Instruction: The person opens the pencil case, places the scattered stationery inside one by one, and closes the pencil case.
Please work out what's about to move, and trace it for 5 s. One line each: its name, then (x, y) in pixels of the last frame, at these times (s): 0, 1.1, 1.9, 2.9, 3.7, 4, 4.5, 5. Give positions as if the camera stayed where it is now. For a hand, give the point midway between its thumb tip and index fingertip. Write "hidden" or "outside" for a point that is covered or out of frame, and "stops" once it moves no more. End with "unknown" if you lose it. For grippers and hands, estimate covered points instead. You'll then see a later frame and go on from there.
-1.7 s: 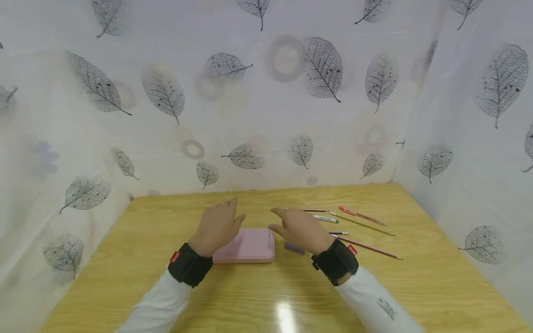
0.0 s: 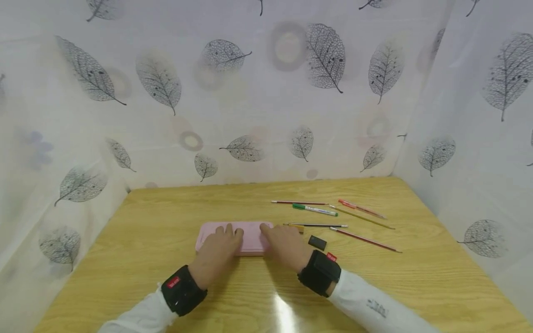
left hand: (233, 239) (237, 233) (237, 233) (235, 242) (232, 241) (231, 239) (229, 230) (230, 223)

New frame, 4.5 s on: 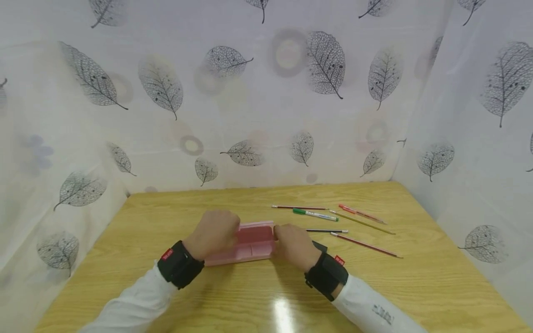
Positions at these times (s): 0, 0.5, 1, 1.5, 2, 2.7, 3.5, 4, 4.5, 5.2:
pink pencil case: (240, 243) (238, 241) (237, 237) (236, 231) (235, 232) (235, 230) stops
left hand: (229, 234) (231, 227) (233, 210) (233, 204) (231, 207) (200, 234) stops
right hand: (270, 246) (269, 247) (268, 247) (270, 248) (270, 247) (269, 247) (269, 248) (270, 248) (280, 233) (298, 233)

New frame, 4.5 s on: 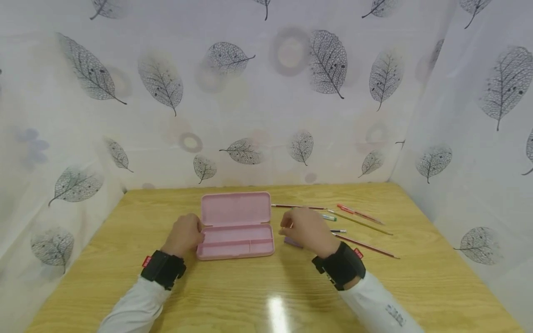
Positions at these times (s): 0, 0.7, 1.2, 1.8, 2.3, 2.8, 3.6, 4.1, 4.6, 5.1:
purple eraser: (292, 242) (292, 242) (292, 242) (288, 239) (288, 242) (288, 244) (287, 246) (282, 238) (276, 236) (268, 236)
right hand: (280, 232) (298, 232) (288, 243) (287, 241) (287, 243) (288, 245) (288, 248) (280, 240) (274, 239) (266, 238)

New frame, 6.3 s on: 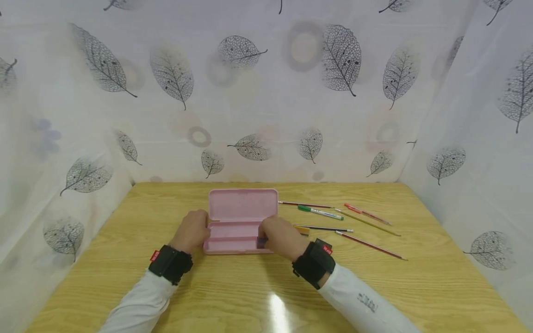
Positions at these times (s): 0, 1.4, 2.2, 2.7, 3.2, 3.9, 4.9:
right hand: (264, 243) (275, 241) (308, 228) (315, 228) (318, 242) (317, 247) (317, 242)

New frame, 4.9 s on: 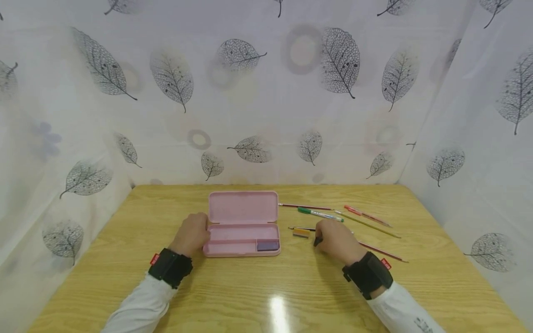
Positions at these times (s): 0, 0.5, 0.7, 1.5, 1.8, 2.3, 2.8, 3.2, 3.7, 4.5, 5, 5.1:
black eraser: (318, 240) (307, 231) (299, 230) (274, 223) (261, 222) (247, 234) (241, 244) (241, 244) (241, 246) (243, 248) (247, 248) (247, 248)
right hand: (317, 244) (305, 237) (298, 236) (272, 228) (259, 229) (246, 237) (240, 247) (241, 249) (240, 250) (242, 247) (254, 237) (257, 236)

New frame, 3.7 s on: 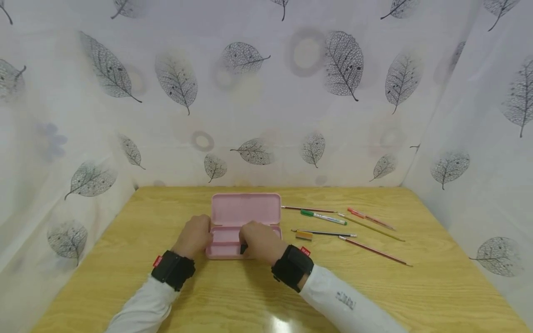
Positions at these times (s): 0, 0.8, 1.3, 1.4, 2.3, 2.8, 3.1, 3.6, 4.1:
right hand: (243, 253) (245, 249) (257, 239) (260, 238) (289, 221) (300, 219) (302, 221) (297, 230) (297, 234)

